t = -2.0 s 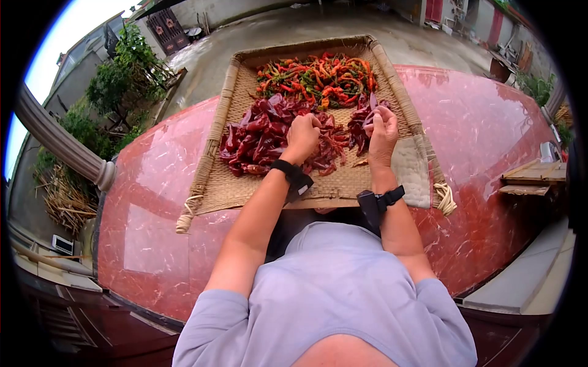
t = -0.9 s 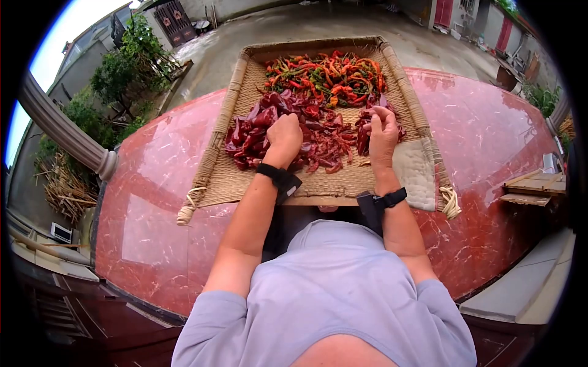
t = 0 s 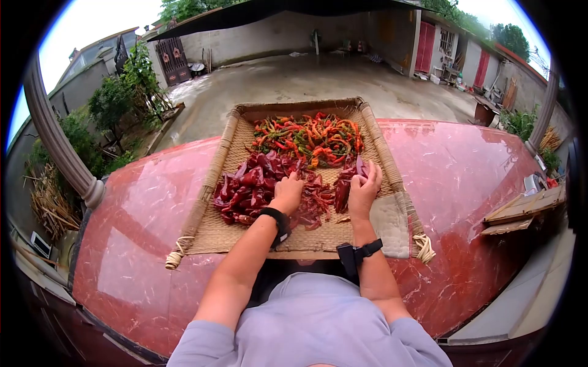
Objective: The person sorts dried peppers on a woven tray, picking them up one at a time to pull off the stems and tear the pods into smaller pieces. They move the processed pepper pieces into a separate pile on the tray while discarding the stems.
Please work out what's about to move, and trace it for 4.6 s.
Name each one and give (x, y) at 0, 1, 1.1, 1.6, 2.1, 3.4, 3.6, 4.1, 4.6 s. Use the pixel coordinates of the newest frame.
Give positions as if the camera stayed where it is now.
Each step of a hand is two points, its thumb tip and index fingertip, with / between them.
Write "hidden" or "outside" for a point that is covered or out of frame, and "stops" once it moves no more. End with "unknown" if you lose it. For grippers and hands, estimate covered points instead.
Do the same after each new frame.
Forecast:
small thin red dried pepper: hidden hidden hidden hidden hidden hidden (326, 185) (337, 171) hidden
left hand: (295, 191)/(298, 188) (309, 174)/(309, 174) (309, 174)/(308, 171) (279, 177)/(283, 167) (287, 177)/(291, 172) (305, 174)/(309, 170) (324, 184)/(327, 185) (303, 183)/(302, 177) (317, 184)/(318, 179)
right hand: (357, 176)/(370, 160) (328, 174)/(323, 171) (331, 174)/(327, 171) (357, 170)/(374, 167) (351, 174)/(357, 164) (327, 187)/(328, 175) (323, 188)/(323, 171) (333, 180)/(341, 166) (333, 177)/(335, 171)

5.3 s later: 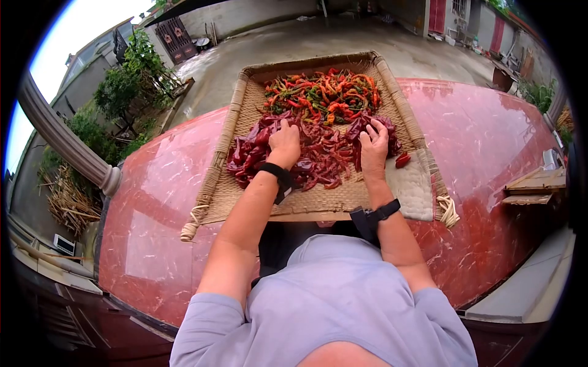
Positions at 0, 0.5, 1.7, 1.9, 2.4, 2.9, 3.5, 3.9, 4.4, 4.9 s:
long dark red dried pepper: hidden hidden (326, 135) (359, 129) hidden hidden hidden hidden hidden hidden
dark red dried pepper: hidden hidden hidden hidden (300, 144) (316, 144) hidden hidden hidden hidden
left hand: (291, 145)/(292, 136) (324, 145)/(322, 134) (297, 147)/(296, 136) (294, 159)/(295, 150) (299, 155)/(295, 143) (317, 147)/(316, 148) (307, 174)/(304, 162) (306, 158)/(304, 154) (298, 170)/(294, 160) (288, 187)/(286, 172)
right hand: (364, 131)/(372, 120) (342, 134)/(336, 131) (341, 137)/(339, 132) (362, 129)/(366, 123) (349, 135)/(347, 129) (320, 155)/(317, 141) (351, 136)/(354, 125) (322, 156)/(319, 149) (330, 147)/(330, 145) (356, 135)/(357, 128)

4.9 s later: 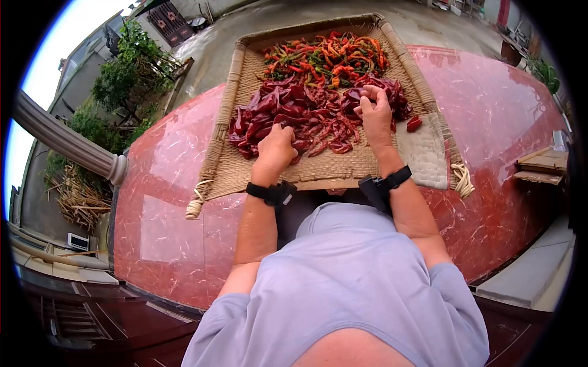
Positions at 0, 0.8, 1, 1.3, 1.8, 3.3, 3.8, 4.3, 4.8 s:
glossy red dried pepper: hidden (289, 116) (307, 114) (314, 117) (368, 87) hidden hidden hidden hidden
slender red dried pepper: hidden hidden hidden hidden hidden (323, 112) (386, 94) hidden hidden
smooth red dried pepper: hidden hidden hidden hidden hidden hidden hidden (291, 111) (339, 94)
left hand: (293, 155)/(290, 139) (293, 126)/(287, 111) (299, 114)/(293, 102) (305, 110)/(308, 110) (308, 138)/(305, 117) (318, 121)/(316, 114) (278, 141)/(276, 127) (290, 115)/(290, 117) (314, 140)/(310, 130)
right hand: (363, 97)/(364, 89) (337, 111)/(334, 106) (327, 117)/(324, 106) (324, 125)/(320, 116) (364, 96)/(375, 85) (328, 110)/(327, 110) (371, 92)/(389, 84) (344, 100)/(343, 92) (346, 99)/(345, 97)

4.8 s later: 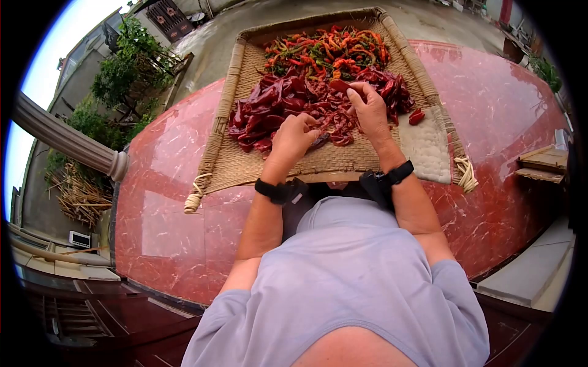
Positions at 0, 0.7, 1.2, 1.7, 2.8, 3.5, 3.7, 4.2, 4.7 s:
blackish dried pepper with orange tip: (318, 142) (322, 124) hidden hidden hidden hidden hidden hidden hidden
dark red dried pepper: hidden hidden hidden hidden (282, 131) (319, 107) (321, 106) (372, 82) hidden
left hand: (315, 133)/(310, 123) (314, 120)/(314, 120) (271, 130)/(266, 125) (262, 148)/(261, 138) (281, 138)/(277, 124) (316, 109)/(317, 117) (313, 105)/(317, 116) (265, 121)/(257, 109) (257, 104)/(254, 97)
right hand: (347, 91)/(346, 89) (329, 108)/(327, 110) (366, 81)/(361, 79) (381, 88)/(399, 77) (367, 87)/(364, 83) (328, 107)/(324, 98) (328, 107)/(322, 100) (379, 83)/(382, 74) (370, 86)/(374, 73)

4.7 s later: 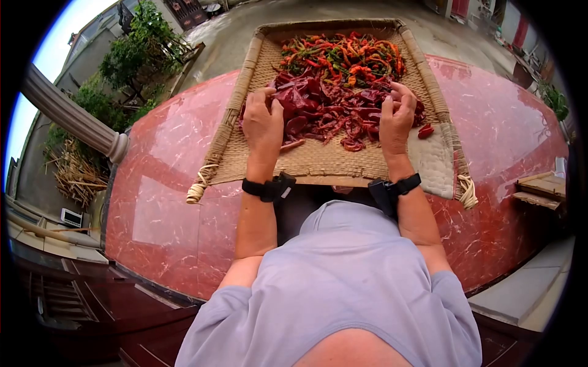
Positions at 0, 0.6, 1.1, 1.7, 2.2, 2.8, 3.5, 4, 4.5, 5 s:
broad red dried pepper: hidden hidden hidden (329, 112) (396, 94) hidden hidden hidden hidden hidden
long glossy red dried pepper: hidden hidden hidden hidden hidden hidden hidden (282, 117) (340, 108) (404, 95)
left hand: (275, 99)/(273, 92) (327, 114)/(324, 99) (293, 127)/(288, 115) (324, 117)/(323, 108) (307, 112)/(305, 102) (304, 119)/(306, 112) (337, 115)/(333, 103) (278, 125)/(273, 118) (336, 119)/(331, 113) (294, 134)/(287, 119)
right hand: (387, 97)/(393, 84) (363, 98)/(366, 91) (399, 104)/(405, 92) (348, 103)/(347, 93) (399, 95)/(400, 88) (401, 102)/(406, 89) (367, 98)/(365, 96) (403, 95)/(408, 90) (347, 110)/(345, 97) (405, 98)/(414, 91)

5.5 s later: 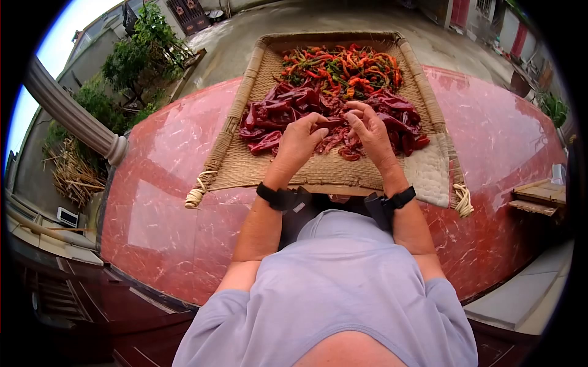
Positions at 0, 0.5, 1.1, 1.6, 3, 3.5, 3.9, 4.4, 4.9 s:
narrow dark red dried pepper: (333, 122) (395, 112) hidden hidden hidden hidden hidden hidden hidden
thin pale red dried pepper: hidden hidden hidden hidden (331, 137) (365, 110) hidden hidden hidden
wide crimson dried pepper: hidden hidden hidden hidden hidden hidden (279, 138) (334, 127) (391, 107)
left hand: (325, 132)/(325, 124) (309, 137)/(302, 126) (326, 129)/(327, 124) (323, 126)/(319, 117) (329, 131)/(329, 128) (285, 135)/(280, 128) (274, 144)/(272, 139) (329, 134)/(326, 129) (293, 155)/(288, 145)
right hand: (350, 115)/(348, 107) (389, 107)/(392, 100) (366, 108)/(366, 99) (349, 121)/(345, 116) (346, 118)/(342, 108) (381, 108)/(383, 106) (392, 112)/(400, 104) (343, 123)/(342, 109) (391, 107)/(394, 104)

